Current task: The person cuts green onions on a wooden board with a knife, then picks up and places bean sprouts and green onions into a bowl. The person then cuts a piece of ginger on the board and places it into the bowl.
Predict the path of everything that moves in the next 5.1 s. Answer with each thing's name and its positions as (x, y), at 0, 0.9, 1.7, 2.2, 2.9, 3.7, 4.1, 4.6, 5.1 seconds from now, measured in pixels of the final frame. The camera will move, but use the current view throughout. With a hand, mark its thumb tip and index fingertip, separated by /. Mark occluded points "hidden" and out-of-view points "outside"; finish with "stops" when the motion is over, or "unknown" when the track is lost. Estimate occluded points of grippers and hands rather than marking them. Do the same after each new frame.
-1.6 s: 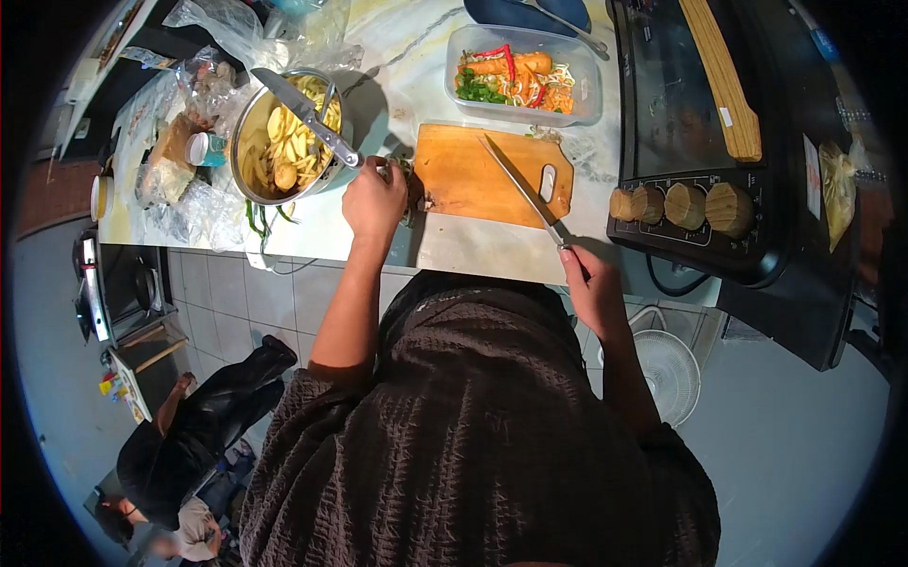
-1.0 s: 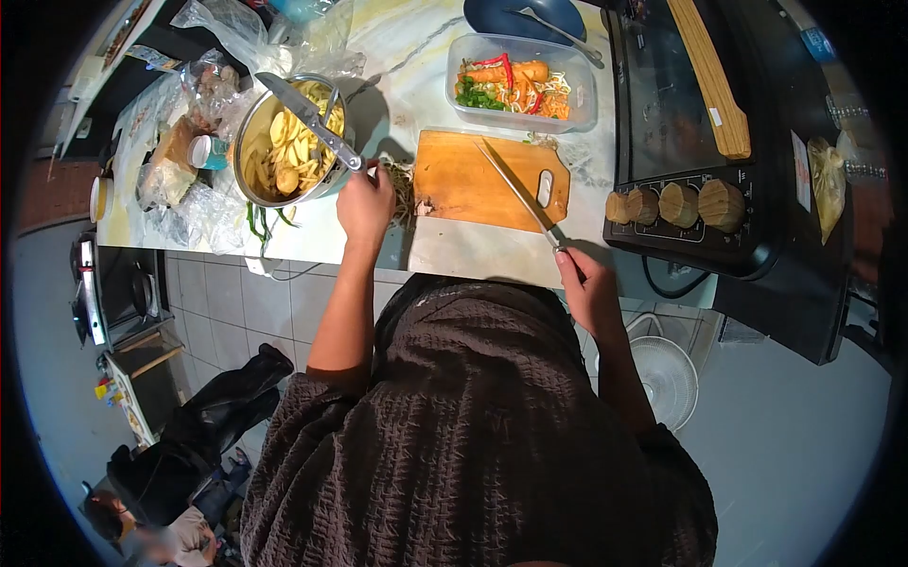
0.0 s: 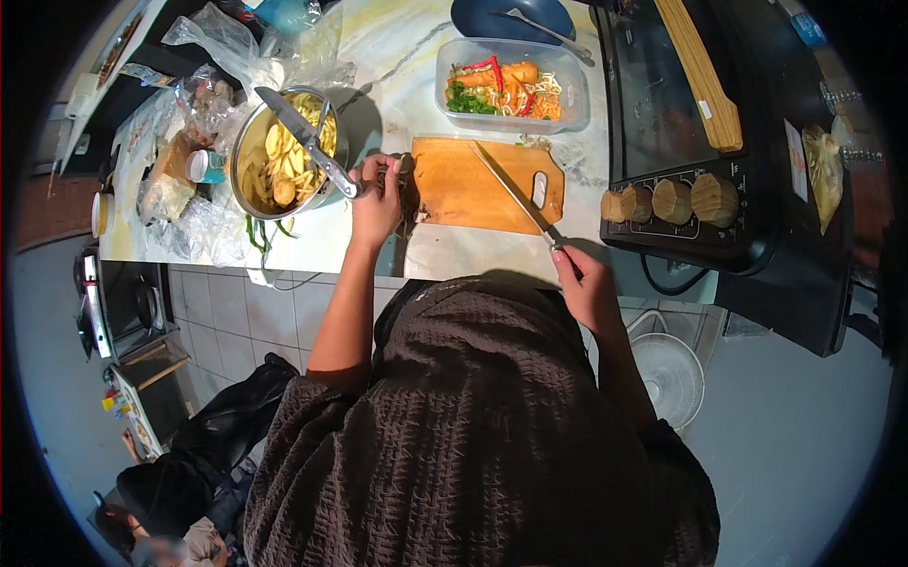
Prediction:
small knife with black handle: (522, 203) (520, 205) (438, 145) (185, 162) (157, 171) (155, 168) (155, 172) (162, 172) (162, 172)
large knife with steel handle: (308, 139) (308, 139) (254, 181) (119, 275) (127, 296) (126, 297) (124, 291) (127, 269) (206, 196)
bean sprout: (386, 166) (454, 184) stops
left hand: (396, 162)/(388, 161) (441, 197)/(437, 192) (278, 234)/(296, 228) (150, 320)/(159, 307) (153, 338)/(161, 327) (151, 336)/(160, 325) (149, 332)/(159, 321) (155, 316)/(164, 305) (233, 279)/(235, 259)
right hand: (557, 251)/(556, 250) (552, 252)/(554, 256) (479, 193)/(479, 191) (198, 188)/(209, 176) (165, 181)/(169, 171) (160, 176)/(160, 160) (158, 176)/(161, 166) (145, 228)/(154, 215) (201, 232)/(217, 222)

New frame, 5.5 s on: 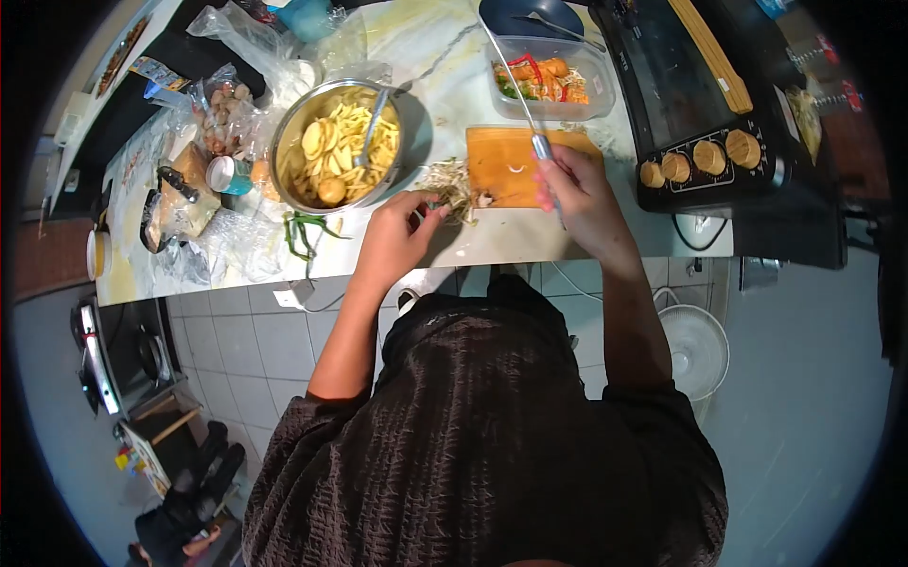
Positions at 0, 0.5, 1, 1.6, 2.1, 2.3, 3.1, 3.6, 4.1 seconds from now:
large knife with steel handle: (535, 128) (584, 147) (583, 179) (568, 187) (566, 186) (566, 187) (580, 195) (595, 205) (620, 210)
left hand: (442, 209)/(434, 196) (515, 168)/(511, 160) (523, 172)/(523, 165) (518, 164)/(509, 167) (520, 162)/(508, 165) (519, 161)/(507, 164) (518, 164)/(506, 160) (530, 164)/(518, 158) (567, 91)/(556, 81)
right hand: (543, 158)/(530, 158) (620, 199)/(619, 211) (617, 218)/(620, 231) (602, 220)/(607, 227) (600, 220)/(605, 225) (599, 219)/(607, 229) (609, 231)/(611, 235) (624, 246)/(624, 252) (640, 250)/(638, 257)

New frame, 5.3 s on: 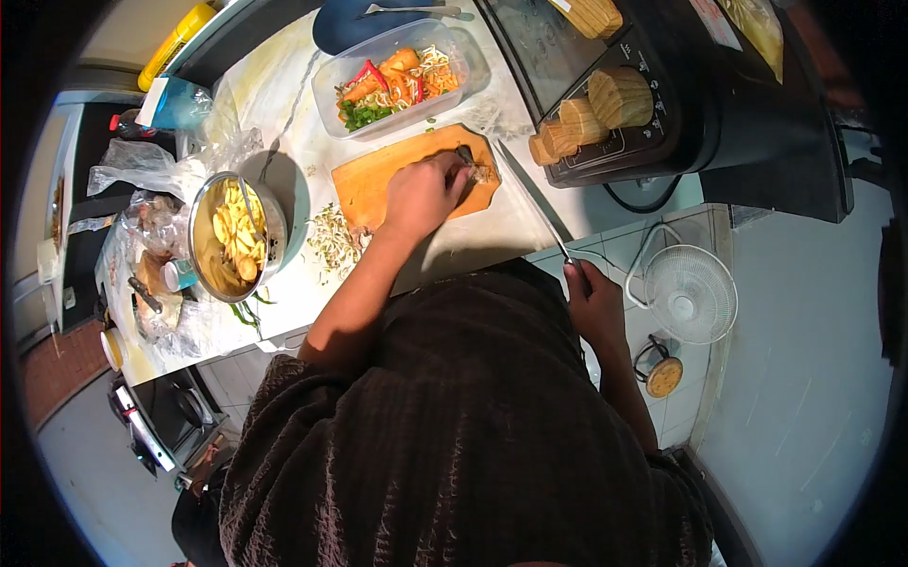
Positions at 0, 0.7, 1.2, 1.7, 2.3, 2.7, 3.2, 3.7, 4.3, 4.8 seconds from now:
large knife with steel handle: (543, 214) (532, 207) (534, 200) (539, 198) (537, 200) (534, 201) (488, 207) (446, 207) stops
bean sprout: hidden hidden hidden hidden hidden hidden hidden hidden (301, 239) (388, 193)
left hand: (469, 169)/(456, 166) (421, 137)/(415, 136) (424, 131)/(419, 131) (421, 128)/(426, 111) (418, 127)/(417, 125) (385, 101)/(382, 92) (310, 146)/(304, 140) (324, 232)/(318, 226) (306, 226)/(307, 224) (377, 204)/(377, 194)
right hand: (568, 264)/(572, 273) (560, 258)/(563, 264) (564, 252)/(566, 256) (571, 250)/(572, 255) (568, 253)/(571, 260) (565, 254)/(570, 264) (527, 249)/(530, 250) (492, 238)/(501, 242) (494, 232)/(505, 239) (489, 241)/(507, 247)

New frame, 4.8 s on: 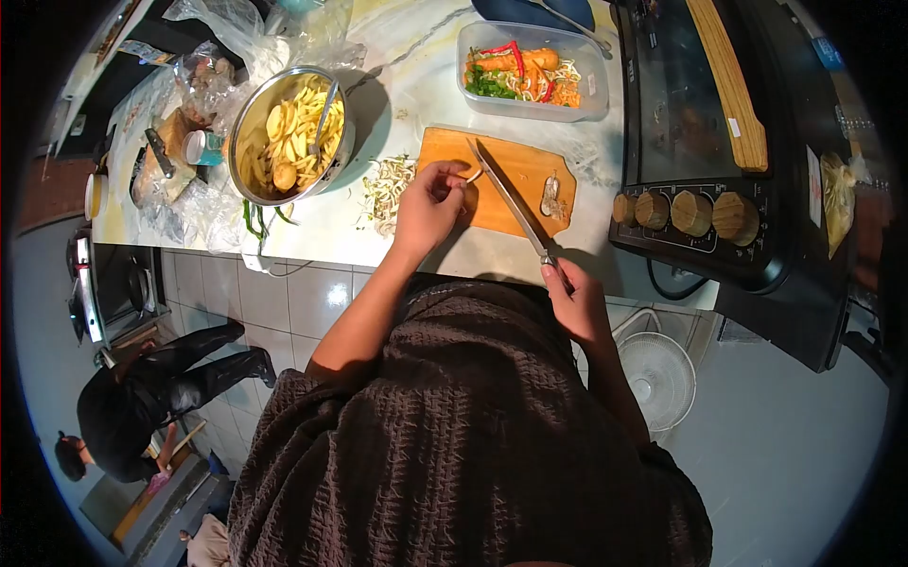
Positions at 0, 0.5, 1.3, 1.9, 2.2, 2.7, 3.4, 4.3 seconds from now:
large knife with steel handle: (521, 215) (516, 217) (510, 217) (559, 251) (554, 250) (548, 238) (509, 206) (524, 216)
bean sprout: (474, 176) (465, 172) (465, 176) (479, 114) hidden hidden hidden hidden
left hand: (459, 180)/(462, 171) (463, 182)/(459, 170) (466, 183)/(460, 174) (485, 115)/(475, 105) (510, 79)/(490, 58) (429, 116)/(420, 102) (395, 171)/(390, 167) (473, 159)/(469, 169)
right hand: (545, 265)/(555, 276) (539, 266)/(546, 274) (533, 264)/(539, 268) (568, 308)/(571, 314) (568, 308)/(568, 314) (564, 296)/(563, 289) (543, 260)/(542, 251) (548, 264)/(554, 272)

